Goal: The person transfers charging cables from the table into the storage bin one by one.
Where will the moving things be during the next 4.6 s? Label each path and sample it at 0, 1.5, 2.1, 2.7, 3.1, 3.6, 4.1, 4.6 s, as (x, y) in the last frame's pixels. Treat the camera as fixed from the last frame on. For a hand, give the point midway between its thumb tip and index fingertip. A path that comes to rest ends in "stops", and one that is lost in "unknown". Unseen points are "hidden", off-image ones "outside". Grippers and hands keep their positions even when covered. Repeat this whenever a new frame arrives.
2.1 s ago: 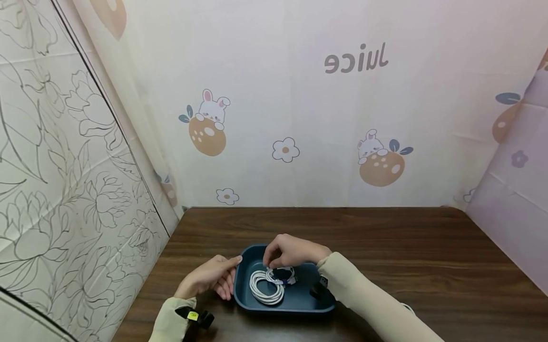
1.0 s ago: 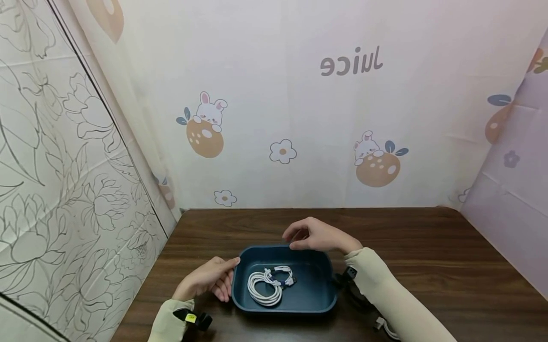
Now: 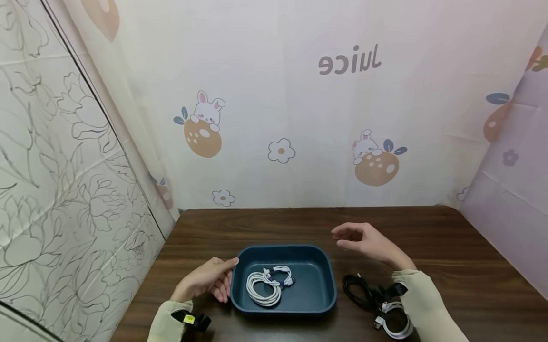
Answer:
right hand: (344, 240) (380, 258) (376, 262) (371, 269) (370, 271) (368, 272) (366, 275) (364, 278)

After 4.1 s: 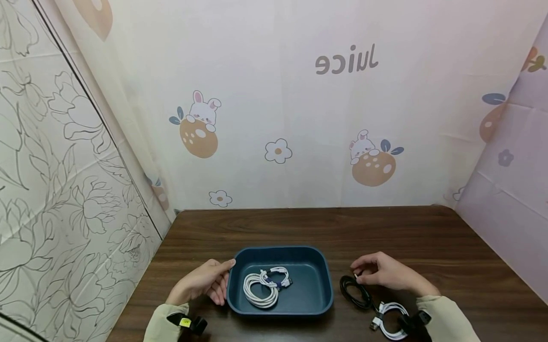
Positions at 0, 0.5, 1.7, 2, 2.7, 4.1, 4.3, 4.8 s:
coiled black charging cable: (356, 293) (356, 292) (355, 290) (355, 288) (355, 286) (355, 282) (356, 280) (357, 277)

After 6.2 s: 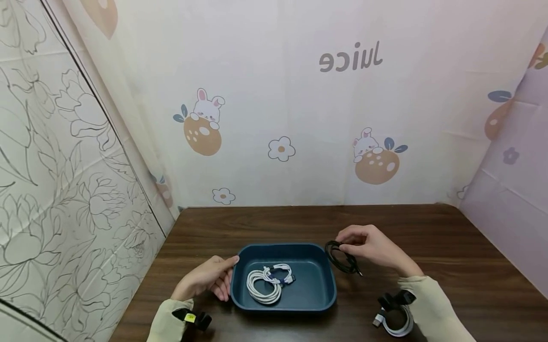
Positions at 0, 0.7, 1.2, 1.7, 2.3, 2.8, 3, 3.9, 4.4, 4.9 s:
coiled black charging cable: (342, 257) (326, 252) (316, 252) (304, 253) (293, 255) (287, 256) (285, 257) (275, 267) (273, 271) (273, 277)
right hand: (349, 246) (333, 241) (321, 241) (308, 242) (297, 244) (290, 245) (287, 247) (276, 259) (273, 262) (271, 269)

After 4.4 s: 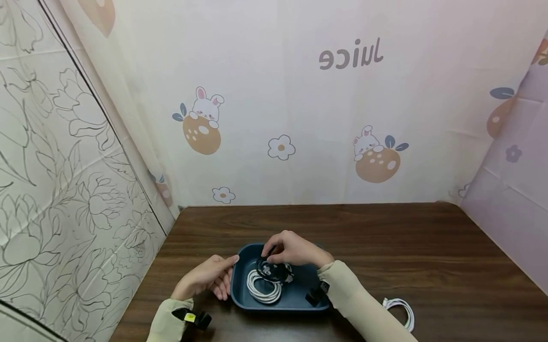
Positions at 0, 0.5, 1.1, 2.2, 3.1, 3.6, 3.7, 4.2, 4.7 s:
right hand: (273, 261) (271, 268) (273, 272) (277, 267) (301, 251) (346, 244) (353, 244) (373, 246) (385, 248)

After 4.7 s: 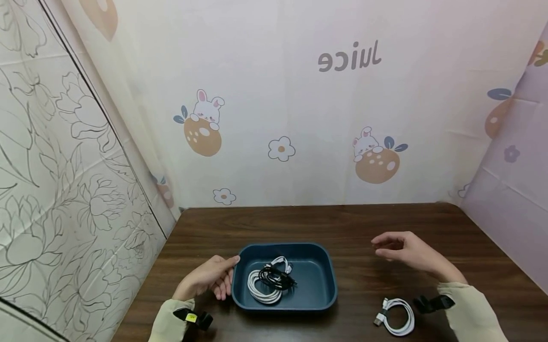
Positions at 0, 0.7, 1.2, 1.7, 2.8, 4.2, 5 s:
coiled white charging cable: (396, 316) (396, 316) (396, 316) (396, 316) (395, 314) (379, 299) (375, 293)
right hand: (385, 248) (394, 264) (396, 278) (397, 288) (406, 301) (391, 291) (385, 283)

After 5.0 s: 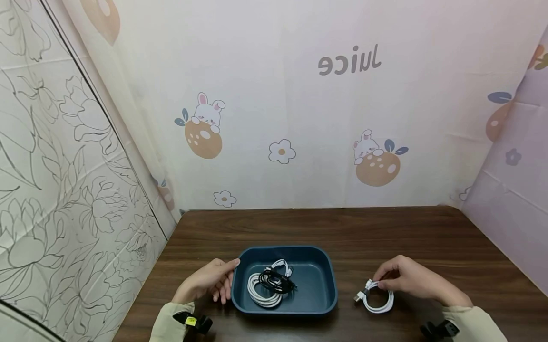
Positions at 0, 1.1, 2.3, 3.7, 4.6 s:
coiled white charging cable: (376, 296) (364, 269) (338, 258) (317, 254) (301, 254)
right hand: (386, 287) (374, 260) (350, 249) (327, 243) (310, 243)

